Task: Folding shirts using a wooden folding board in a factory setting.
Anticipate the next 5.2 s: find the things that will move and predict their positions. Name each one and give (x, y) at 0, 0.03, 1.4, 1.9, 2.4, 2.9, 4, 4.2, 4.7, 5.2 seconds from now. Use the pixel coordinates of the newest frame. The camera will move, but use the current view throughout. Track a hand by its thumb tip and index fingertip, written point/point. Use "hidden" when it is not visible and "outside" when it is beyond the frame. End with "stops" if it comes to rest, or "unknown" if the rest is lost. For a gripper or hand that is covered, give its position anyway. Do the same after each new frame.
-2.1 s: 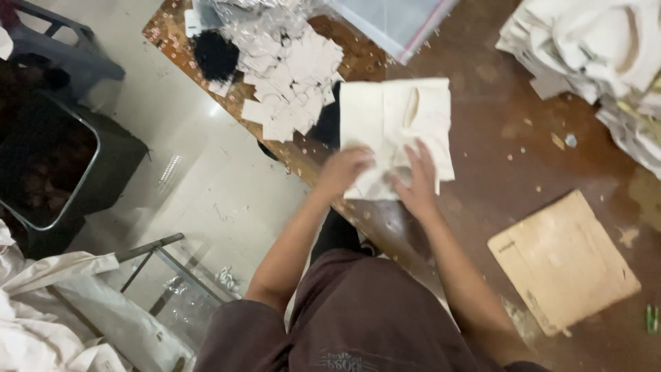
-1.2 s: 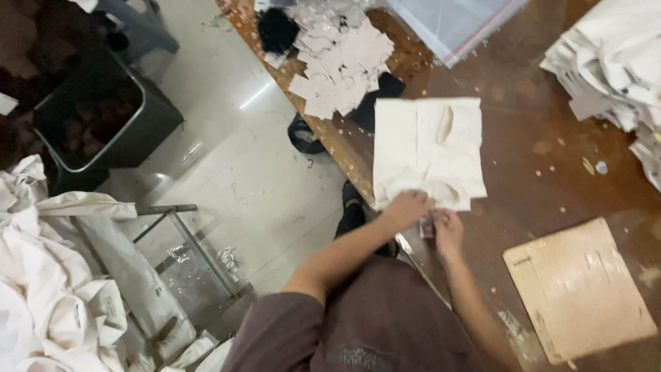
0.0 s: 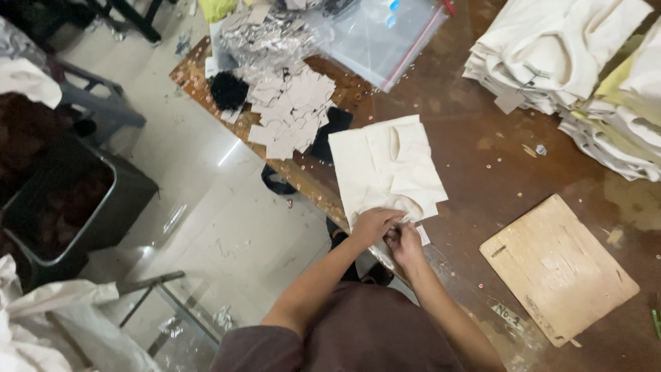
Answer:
cream collared shirt: (386, 170) (386, 170) (386, 170) (386, 170) (386, 170) (385, 159) outside outside hidden hidden
paper hang tag with black string: (420, 236) (420, 235) (403, 239) (400, 233) (404, 230) outside outside outside hidden hidden
left hand: (396, 220)/(404, 215) (397, 220)/(404, 216) (401, 222)/(406, 202) (405, 215)/(401, 200) (387, 218)/(386, 200) (364, 194)/(343, 187) outside outside (414, 219)/(411, 207) outside
right hand: (398, 222)/(396, 222) (399, 221)/(396, 221) (406, 222)/(405, 220) (404, 220)/(403, 217) (401, 241)/(416, 234) (428, 152)/(442, 139) outside outside (411, 212)/(401, 199) outside

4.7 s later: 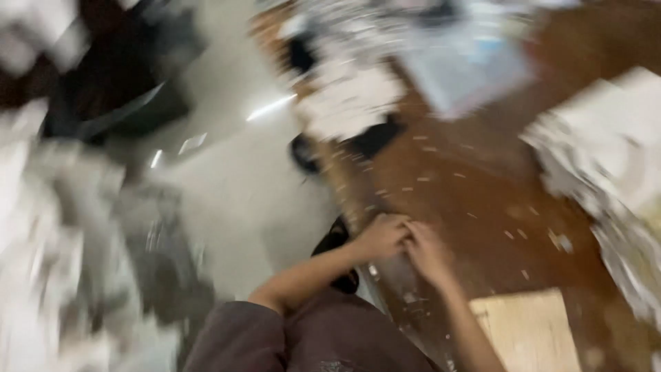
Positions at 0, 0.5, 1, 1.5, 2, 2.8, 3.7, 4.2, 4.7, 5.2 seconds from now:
cream collared shirt: hidden outside outside outside (108, 351) (482, 365) (497, 266) (499, 283) (488, 276) (488, 276)
wooden folding board: (525, 336) (525, 336) (525, 336) (525, 336) (525, 336) (525, 336) (525, 336) outside outside (428, 190)
left hand: (413, 248)/(416, 237) outside outside outside outside (383, 249)/(381, 251) (509, 197)/(526, 190) (499, 307)/(519, 305) (440, 238)/(453, 233) (383, 152)/(389, 145)
right hand: (413, 241)/(411, 225) outside outside outside (338, 311)/(348, 310) outside (560, 308)/(580, 312) outside outside (440, 241)/(445, 244)

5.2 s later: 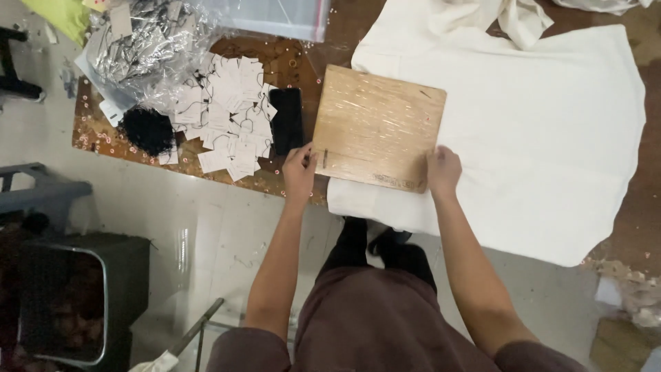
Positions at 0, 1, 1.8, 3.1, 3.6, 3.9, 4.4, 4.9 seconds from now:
cream collared shirt: (496, 139) (495, 182) (507, 125) (520, 102) (503, 111) (493, 127) (488, 152) (490, 142)
wooden folding board: (379, 128) (332, 138) stops
left hand: (315, 155)/(311, 143) (358, 240)/(345, 225) (341, 188)/(323, 183) (407, 122)/(402, 116) (405, 76)/(399, 71) (421, 26)/(403, 21) (387, 144)/(383, 130) (378, 144)/(379, 135)
right hand: (433, 152)/(438, 147) (566, 279)/(567, 282) (503, 213)/(510, 204) (628, 114)/(645, 92) (616, 110)/(618, 91) (594, 65)/(596, 59) (553, 125)/(566, 119) (496, 124)/(550, 81)

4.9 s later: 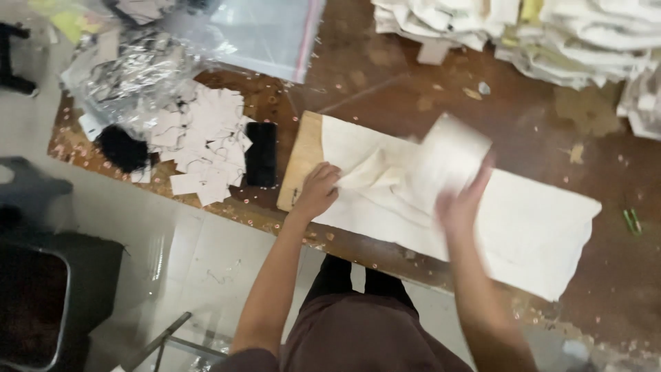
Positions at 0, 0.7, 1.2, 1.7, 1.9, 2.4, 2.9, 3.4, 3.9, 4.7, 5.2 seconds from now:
cream collared shirt: (444, 202) (443, 209) (431, 197) (425, 210) (433, 216) (422, 216) (356, 199) (345, 186) (358, 211) (368, 202) (340, 188)
wooden folding board: (304, 160) (304, 160) (304, 160) (304, 160) (304, 160) (304, 160) (304, 160) (301, 156) (418, 238) (519, 175) (526, 145)
left hand: (339, 190)/(341, 181) (341, 209)/(336, 187) (421, 218)/(413, 198) (544, 301)/(553, 283) (540, 302)/(538, 300) (539, 314)/(483, 275) (309, 226)/(301, 224) (289, 218)/(289, 218) (362, 281)/(363, 275) (392, 264)/(389, 264) (356, 255)/(353, 253)
right hand: (443, 190)/(492, 159) (373, 163)/(381, 140) (566, 232)/(584, 218) (556, 231)/(568, 215) (541, 219)/(540, 210) (513, 245)/(504, 239) (315, 171)/(314, 172) (345, 162)/(356, 138) (400, 200)/(391, 196) (582, 214)/(580, 213) (329, 230)/(325, 203)

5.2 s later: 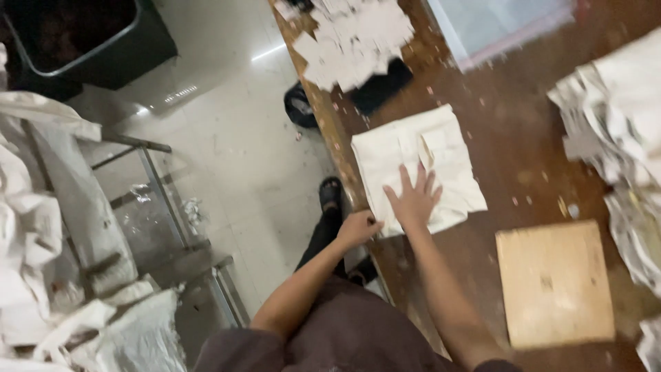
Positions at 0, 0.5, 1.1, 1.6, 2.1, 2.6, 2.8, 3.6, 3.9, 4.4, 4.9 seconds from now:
cream collared shirt: (417, 170) (413, 139) (415, 165) stops
paper hang tag with black string: hidden hidden (307, 56) (382, 226) (424, 218) (453, 262) (430, 264) (431, 270) (432, 273) (425, 275) (425, 273)
left hand: (382, 224)/(376, 222) (308, 56)/(321, 40) (333, 71)/(342, 65) (387, 223)/(393, 218) (419, 208)/(421, 197) (428, 248)/(424, 244) (430, 254)/(431, 251) (423, 223)/(421, 214) (432, 246)/(440, 221) (431, 253)/(441, 230) (434, 251)/(441, 226)
right hand: (386, 188)/(403, 167) (384, 146)/(398, 131) (387, 154)/(398, 139) (430, 232)/(422, 239) (427, 217)/(429, 209) (437, 247)/(429, 248) (425, 248)/(423, 251) (439, 269)/(434, 260) (437, 260)/(437, 256) (433, 245)/(429, 240) (434, 245)/(432, 240)

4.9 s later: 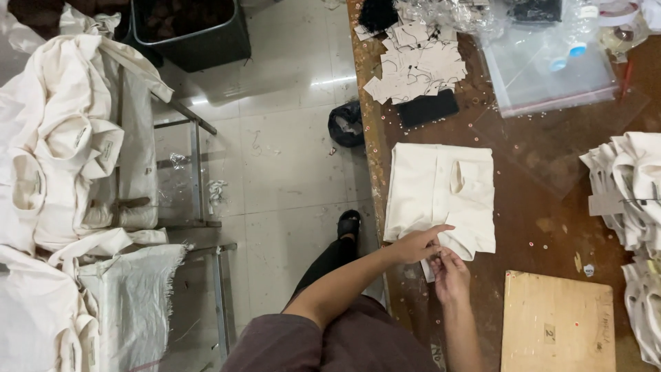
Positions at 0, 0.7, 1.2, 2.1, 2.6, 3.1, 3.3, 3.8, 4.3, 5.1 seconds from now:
cream collared shirt: (441, 197) (441, 197) (436, 188) (483, 216) outside outside hidden hidden hidden hidden
paper hang tag with black string: (429, 270) (435, 262) (446, 218) (446, 218) (446, 218) (446, 218) hidden hidden hidden hidden
left hand: (443, 248)/(454, 229) (427, 231)/(424, 224) (422, 213)/(400, 185) (455, 212)/(445, 192) outside outside (500, 223)/(502, 223) (121, 325)/(127, 312) outside outside
right hand: (442, 252)/(441, 247) (440, 270)/(440, 269) (461, 190)/(476, 183) (524, 221)/(520, 235) outside outside (650, 285)/(640, 276) (200, 280)/(192, 275) (51, 319)/(59, 314) (160, 211)/(169, 208)

